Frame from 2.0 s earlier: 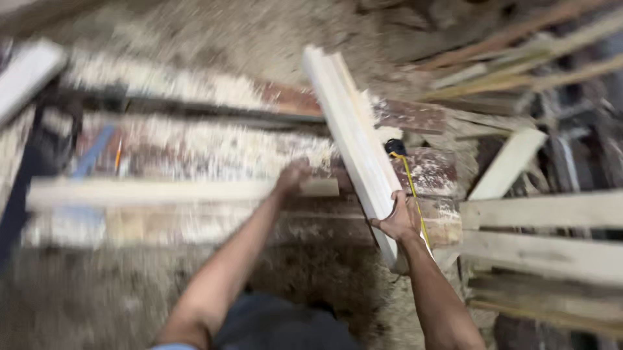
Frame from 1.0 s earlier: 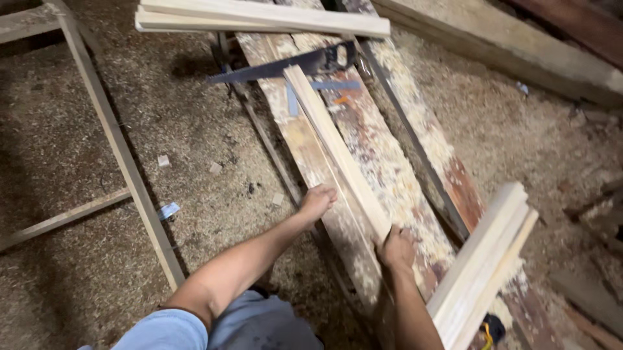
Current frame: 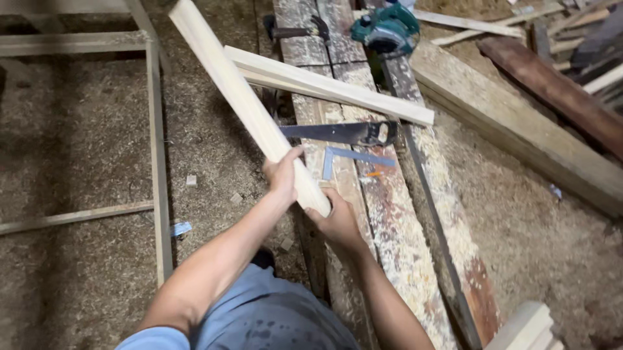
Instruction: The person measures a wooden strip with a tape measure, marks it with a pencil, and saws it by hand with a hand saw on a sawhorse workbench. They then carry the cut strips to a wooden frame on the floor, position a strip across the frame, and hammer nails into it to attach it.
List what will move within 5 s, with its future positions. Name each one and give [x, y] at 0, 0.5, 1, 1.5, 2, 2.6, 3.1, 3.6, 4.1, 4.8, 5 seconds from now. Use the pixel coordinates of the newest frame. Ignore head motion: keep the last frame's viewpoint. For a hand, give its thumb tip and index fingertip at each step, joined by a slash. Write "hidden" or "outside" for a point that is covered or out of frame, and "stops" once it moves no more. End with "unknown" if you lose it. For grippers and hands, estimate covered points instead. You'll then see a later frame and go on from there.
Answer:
long pale wooden strip: [255, 117] [237, 89] [223, 63] [211, 69] [153, 131] [162, 217] [165, 239] [161, 253] [182, 259] outside outside
claw hammer with dark handle: [300, 32] [300, 32] [297, 30] [315, 28] [287, 137] [235, 260] [186, 308] [205, 338] [293, 282] [276, 323] [274, 346]
left hand: [300, 149]/[288, 148] [259, 88]/[236, 86] [229, 45]/[206, 57] [215, 49]/[208, 64] [145, 131]/[161, 110] [148, 186]/[160, 180] [97, 201]/[159, 179] [87, 212]/[155, 178] [167, 224]/[164, 232] [124, 330]/[92, 332] outside
right hand: [308, 209]/[316, 192] [284, 139]/[282, 135] [282, 40]/[288, 39] [311, 51]/[319, 33] [281, 158]/[286, 160] [245, 296]/[231, 271] [170, 338]/[179, 274] outside/[185, 287] [287, 306]/[285, 280] [263, 323]/[271, 322] [261, 344]/[268, 340]

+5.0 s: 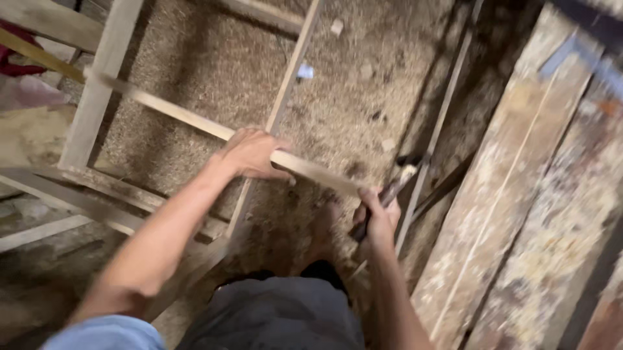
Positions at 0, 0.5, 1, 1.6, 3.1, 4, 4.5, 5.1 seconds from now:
long pale wooden strip: [226, 134] [214, 190] [205, 182] [181, 155] [192, 151] [195, 148] [182, 139] [184, 142]
claw hammer with dark handle: [387, 196] [331, 226] [305, 222] [276, 216] [277, 189] [268, 196] stops
left hand: [288, 168]/[286, 143] [272, 220]/[267, 208] [257, 213]/[250, 200] [242, 187]/[231, 179] [243, 177]/[226, 172] [247, 171]/[231, 164] [250, 170]/[231, 164] [244, 171]/[230, 164]
right hand: [364, 191]/[370, 193] [314, 222]/[316, 228] [287, 220]/[292, 224] [261, 214]/[267, 216] [272, 190]/[268, 198] [271, 195]/[262, 202] [272, 194]/[259, 201] [269, 194]/[256, 202]

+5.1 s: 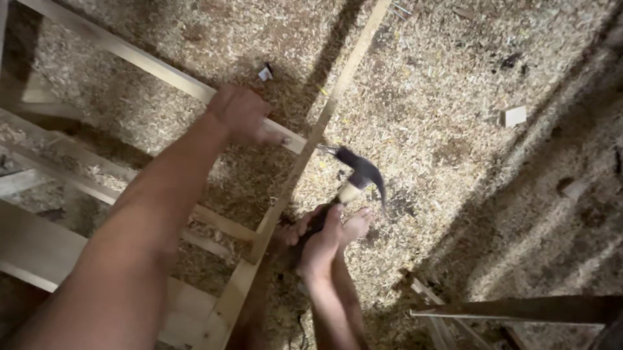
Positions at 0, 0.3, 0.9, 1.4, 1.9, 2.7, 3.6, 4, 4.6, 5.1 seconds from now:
long pale wooden strip: [165, 73] [177, 79] [184, 80] [193, 85] [197, 88] [193, 85] [202, 87] [204, 89] [222, 86] [225, 72]
claw hammer with dark handle: [336, 204] [327, 203] [313, 202] [352, 168] [355, 201] [338, 206] [353, 196] [360, 198] [330, 131] [276, 105]
left hand: [283, 143]/[255, 122] [284, 143]/[256, 122] [286, 121]/[250, 125] [298, 147]/[275, 133] [301, 149]/[275, 135] [300, 147]/[275, 135] [284, 131]/[285, 126] [295, 125]/[293, 123] [309, 124]/[309, 131] [322, 116]/[323, 124]
right hand: [335, 199]/[309, 211] [323, 207]/[306, 219] [309, 206]/[303, 208] [337, 163]/[339, 164] [361, 187]/[348, 197] [348, 200]/[332, 209] [344, 197]/[338, 208] [362, 195]/[350, 209] [320, 134]/[320, 140] [277, 116]/[283, 111]

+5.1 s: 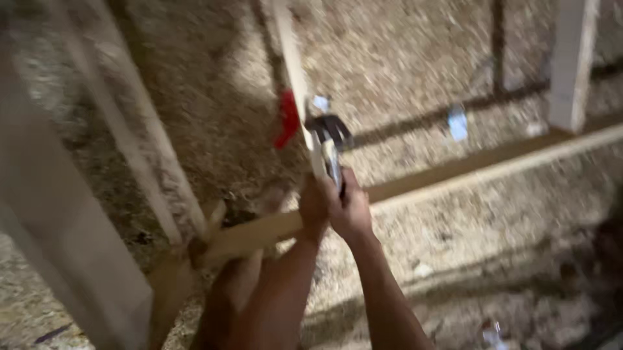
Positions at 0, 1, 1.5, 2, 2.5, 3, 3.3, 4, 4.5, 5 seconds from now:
long pale wooden strip: [294, 73] [285, 20] [288, 25] [286, 27] [283, 22] [279, 81] [270, 85] [282, 109] stops
claw hammer with dark handle: [333, 169] [311, 98] [322, 89] [323, 104] [315, 103] [361, 188] [372, 267] [314, 289] [300, 243] [294, 265]
left hand: [332, 180]/[325, 183] [331, 189]/[319, 186] [334, 193]/[321, 186] [331, 192]/[318, 187] [334, 190]/[320, 188] [321, 190]/[309, 194] [308, 173]/[300, 184] [315, 166]/[306, 169] [319, 156]/[309, 159] [311, 159]/[305, 166]
right hand: [327, 179]/[331, 176] [299, 106]/[303, 113] [326, 74]/[313, 87] [325, 91]/[314, 104] [306, 103]/[308, 113] [358, 188]/[346, 193] [371, 266]/[357, 265] [313, 290]/[301, 296] [299, 253]/[302, 242] [289, 274]/[297, 269]

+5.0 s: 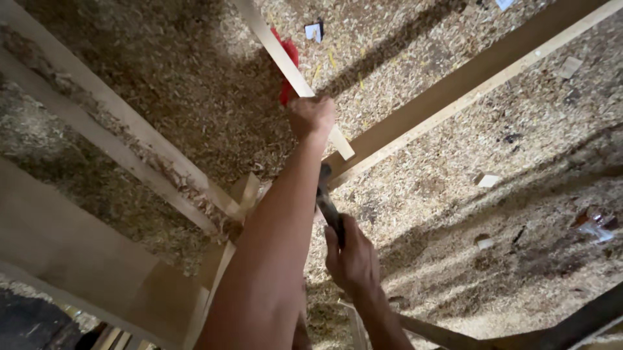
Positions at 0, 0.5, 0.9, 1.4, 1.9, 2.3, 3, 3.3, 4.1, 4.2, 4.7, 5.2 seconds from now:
long pale wooden strip: [277, 53] [280, 59] [285, 60] [287, 57] [280, 62] [263, 56] [239, 23] [239, 17] [233, 20] [235, 20] [227, 15] [231, 16]
claw hammer with dark handle: [333, 216] [354, 212] [343, 202] [343, 203] [372, 241] [368, 226] [361, 221] [368, 242] [363, 263] [378, 267] [361, 225] [373, 259]
left hand: [323, 98]/[319, 108] [330, 103]/[326, 112] [333, 105]/[329, 111] [334, 108]/[328, 109] [333, 123]/[323, 121] [316, 107]/[289, 100] [311, 101]/[291, 101] [311, 103]/[294, 104] [302, 99]/[288, 101] stops
right hand: [330, 226]/[337, 219] [346, 221]/[348, 218] [337, 212]/[341, 205] [336, 216]/[340, 213] [367, 239]/[359, 242] [374, 223]/[361, 223] [367, 217]/[358, 215] [377, 237]/[361, 233] [369, 252]/[361, 247] [381, 258]/[371, 252] [365, 221]/[354, 222] [368, 242]/[358, 237]

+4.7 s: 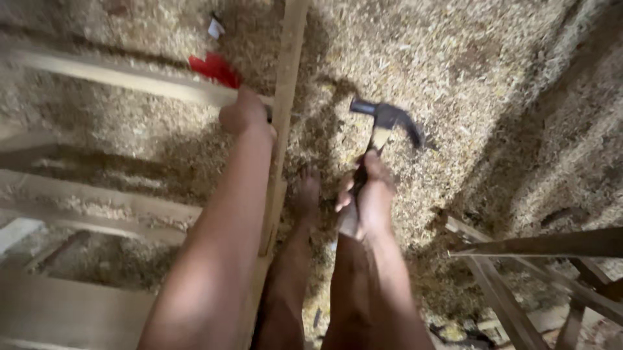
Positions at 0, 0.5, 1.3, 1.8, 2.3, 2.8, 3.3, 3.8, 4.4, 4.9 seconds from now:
long pale wooden strip: [131, 80] [130, 78] [129, 78] [139, 79] [178, 79] [219, 71] [218, 69] [218, 69] [139, 57] [79, 46]
claw hammer with dark handle: [368, 163] [419, 190] [397, 195] [341, 181] [368, 176] [301, 179] [295, 161] [301, 156] [356, 185] [367, 160]
left hand: [245, 88]/[247, 99] [243, 90]/[246, 100] [246, 89]/[249, 101] [248, 86]/[248, 96] [262, 71]/[266, 75] [268, 74]/[273, 77] [269, 74]/[274, 76] [271, 71]/[274, 73] [284, 73]/[290, 77] [263, 62]/[260, 77]
right hand: [370, 156]/[356, 166] [405, 175]/[383, 177] [378, 173]/[352, 189] [351, 170]/[332, 189] [363, 180]/[358, 187] [310, 189]/[299, 168] [300, 179]/[286, 152] [306, 178]/[298, 155] [366, 202]/[365, 185] [374, 159]/[359, 162]

